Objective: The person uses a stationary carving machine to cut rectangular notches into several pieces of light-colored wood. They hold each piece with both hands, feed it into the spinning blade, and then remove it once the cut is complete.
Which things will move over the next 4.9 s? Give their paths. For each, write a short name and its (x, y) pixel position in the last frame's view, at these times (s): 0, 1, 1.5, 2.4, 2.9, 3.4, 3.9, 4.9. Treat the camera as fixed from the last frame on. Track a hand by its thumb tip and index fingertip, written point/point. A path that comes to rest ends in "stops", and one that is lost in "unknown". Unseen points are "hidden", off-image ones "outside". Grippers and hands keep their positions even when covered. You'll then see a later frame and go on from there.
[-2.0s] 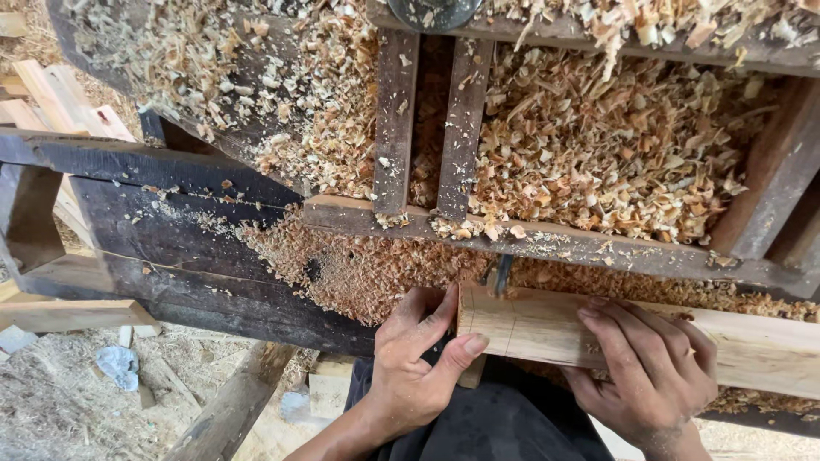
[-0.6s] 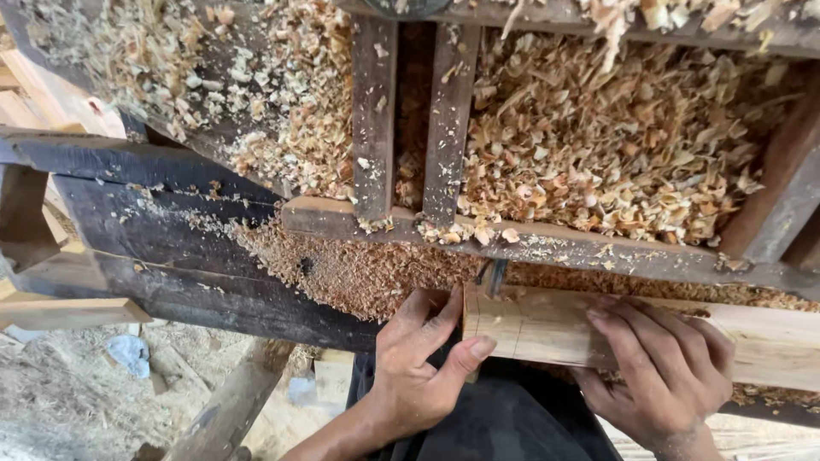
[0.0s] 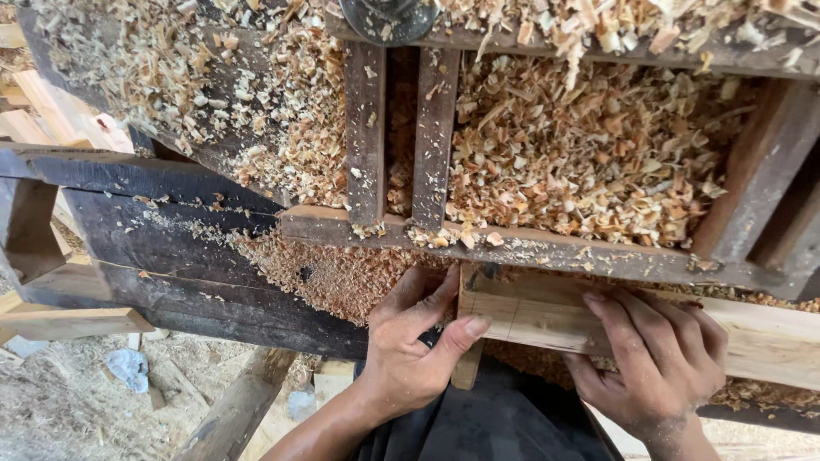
light wooden beam with slots: (651, 325) (655, 338) (657, 334) (654, 339) (652, 341) (658, 327) (656, 347) (653, 351)
left hand: (480, 322)/(462, 275) (495, 350)/(473, 305) (495, 342)/(473, 299) (478, 341)/(458, 294) (482, 340)/(462, 290) (495, 331)/(471, 281) (474, 334)/(457, 266) (465, 337)/(449, 277)
right hand: (583, 333)/(597, 297) (602, 348)/(605, 317) (604, 344)/(608, 310) (576, 329)/(594, 296) (578, 342)/(594, 307) (593, 334)/(608, 294) (568, 344)/(592, 307) (557, 343)/(579, 306)

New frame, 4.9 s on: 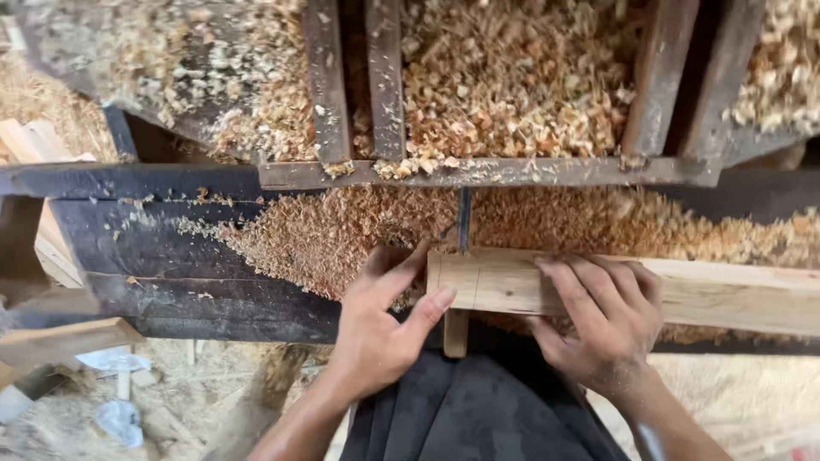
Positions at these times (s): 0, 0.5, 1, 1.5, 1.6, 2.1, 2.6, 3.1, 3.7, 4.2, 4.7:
light wooden beam with slots: (621, 288) (614, 291) (608, 276) (626, 269) (617, 260) (617, 299) (633, 323) (646, 394) (646, 394) (628, 319) (272, 360)
left hand: (446, 294)/(427, 244) (444, 292)/(422, 239) (436, 284)/(421, 235) (467, 281)/(447, 246) (458, 277)/(436, 234) (425, 341)/(408, 280) (432, 363)/(414, 308) outside unknown
right hand: (536, 299)/(549, 257) (534, 296)/(549, 258) (531, 297)/(544, 252) (561, 284)/(568, 241) (552, 278)/(557, 237) (498, 331)/(520, 305) (464, 356)/(482, 328) (791, 351)/(803, 364) (762, 371)/(794, 367) (750, 365)/(714, 358) (541, 413)/(585, 340)

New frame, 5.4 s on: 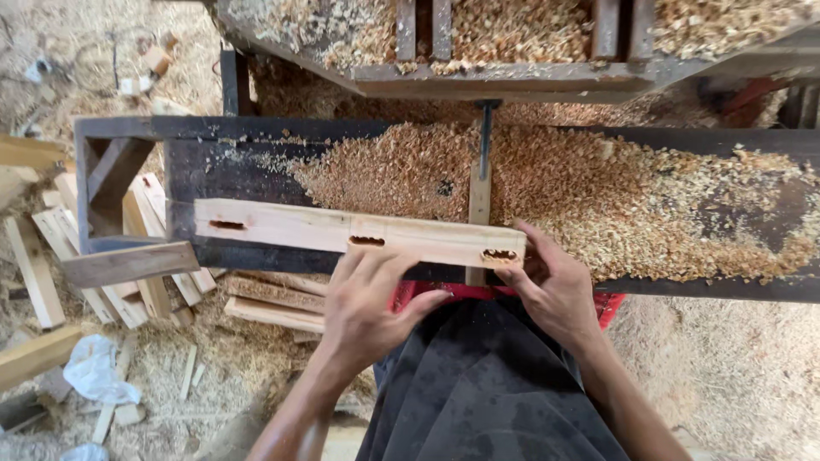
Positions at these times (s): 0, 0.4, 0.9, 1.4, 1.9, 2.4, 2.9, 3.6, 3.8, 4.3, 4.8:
light wooden beam with slots: (359, 234) (348, 228) (332, 204) (329, 205) (331, 201) (331, 196) (332, 206) (340, 203) (339, 203) (341, 196) (343, 216)
left hand: (440, 298)/(409, 254) (455, 265)/(440, 211) (433, 240)/(427, 193) (420, 231)/(425, 195) (431, 222)/(427, 182) (430, 226)/(427, 168) (433, 227)/(427, 188) (436, 223)/(432, 190) (434, 221)/(433, 187) (440, 197)/(432, 165) (444, 236)/(441, 198)
right hand: (504, 269)/(519, 226) (495, 274)/(518, 239) (488, 258)/(510, 230) (489, 264)/(513, 238) (491, 256)/(514, 228) (495, 233)/(513, 210) (493, 244)/(508, 218) (494, 260)/(517, 235) (495, 261)/(519, 234) (501, 249)/(520, 224) (508, 266)/(528, 239)

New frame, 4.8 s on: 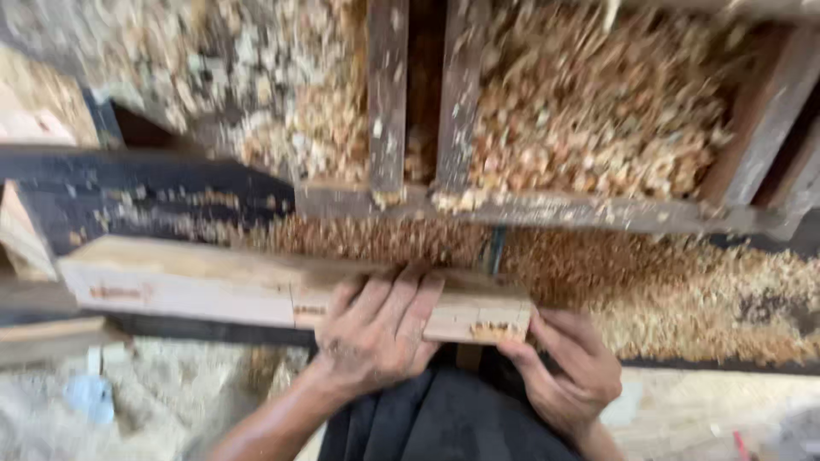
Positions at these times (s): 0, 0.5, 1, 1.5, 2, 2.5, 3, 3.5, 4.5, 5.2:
left hand: (432, 318)/(430, 271) (430, 306)/(429, 260) (429, 298)/(428, 249) (442, 315)/(435, 266) (440, 315)/(438, 264) (436, 309)/(437, 258) (441, 301)/(438, 246) (434, 311)/(434, 263) (440, 304)/(423, 251) (430, 302)/(422, 252)
right hand: (506, 336)/(533, 309) (502, 336)/(532, 305) (501, 328)/(534, 297) (509, 333)/(538, 309) (510, 335)/(541, 308) (509, 336)/(540, 306) (514, 325)/(546, 295) (508, 323)/(539, 295) (494, 323)/(524, 294) (498, 325)/(524, 298)

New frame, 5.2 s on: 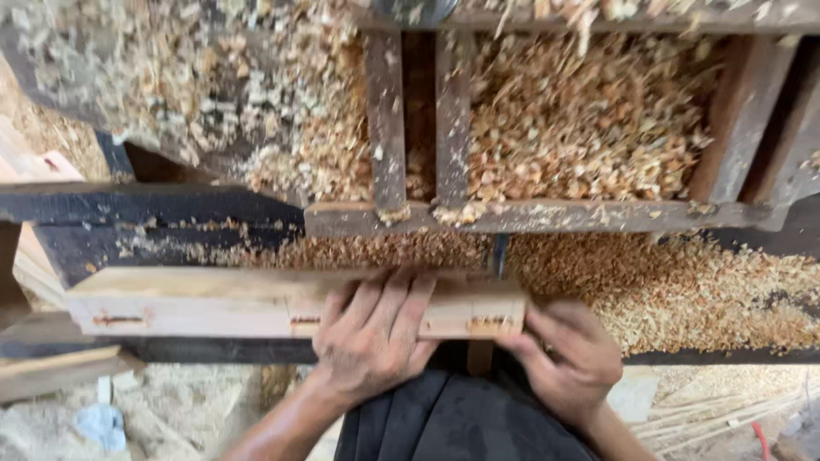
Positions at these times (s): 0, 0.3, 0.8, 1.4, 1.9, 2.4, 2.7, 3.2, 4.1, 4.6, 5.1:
light wooden beam with slots: (299, 303) (299, 306) (292, 299) (322, 292) (331, 283) (314, 266) (362, 301) (490, 326) (470, 337) (468, 321) (463, 315)
left hand: (438, 312)/(426, 264) (439, 318)/(425, 266) (432, 311)/(418, 260) (451, 302)/(448, 252) (442, 314)/(447, 258) (413, 308)/(410, 259) (460, 349)/(463, 335) (373, 344)/(322, 320) (396, 365)/(330, 342) (409, 341)/(408, 290) (414, 333)/(404, 273)
right hand: (506, 332)/(530, 303) (503, 331)/(528, 301) (498, 331)/(525, 301) (525, 316)/(552, 288) (529, 308)/(551, 287) (498, 276)/(513, 247) (505, 321)/(526, 262) (618, 332)/(658, 284) (627, 373)/(667, 312) (517, 351)/(556, 300) (539, 329)/(551, 294)

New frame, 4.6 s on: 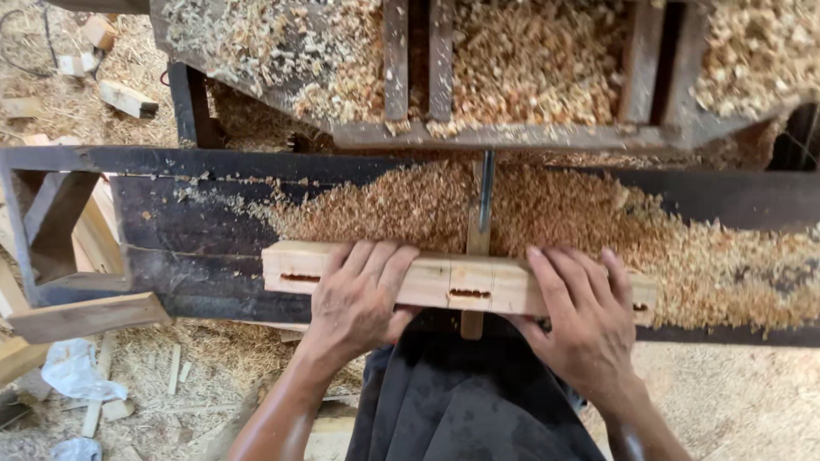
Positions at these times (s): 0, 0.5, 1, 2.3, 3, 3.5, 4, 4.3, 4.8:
light wooden beam with slots: (461, 282) (456, 273) (456, 269) (463, 275) (467, 264) (473, 249) (477, 274) (477, 268) (480, 256)
left hand: (408, 304)/(409, 247) (413, 291)/(406, 232) (411, 281)/(406, 233) (418, 290)/(411, 237) (413, 268)/(412, 224) (427, 254)/(407, 216) (425, 288)/(425, 235) (424, 278)/(425, 229) (425, 261)/(421, 212)
right hand: (507, 316)/(537, 259) (524, 291)/(532, 253) (524, 286)/(532, 250) (523, 294)/(537, 255) (538, 280)/(540, 243) (548, 254)/(535, 217) (546, 291)/(553, 257) (545, 284)/(553, 252) (555, 270)/(554, 237)

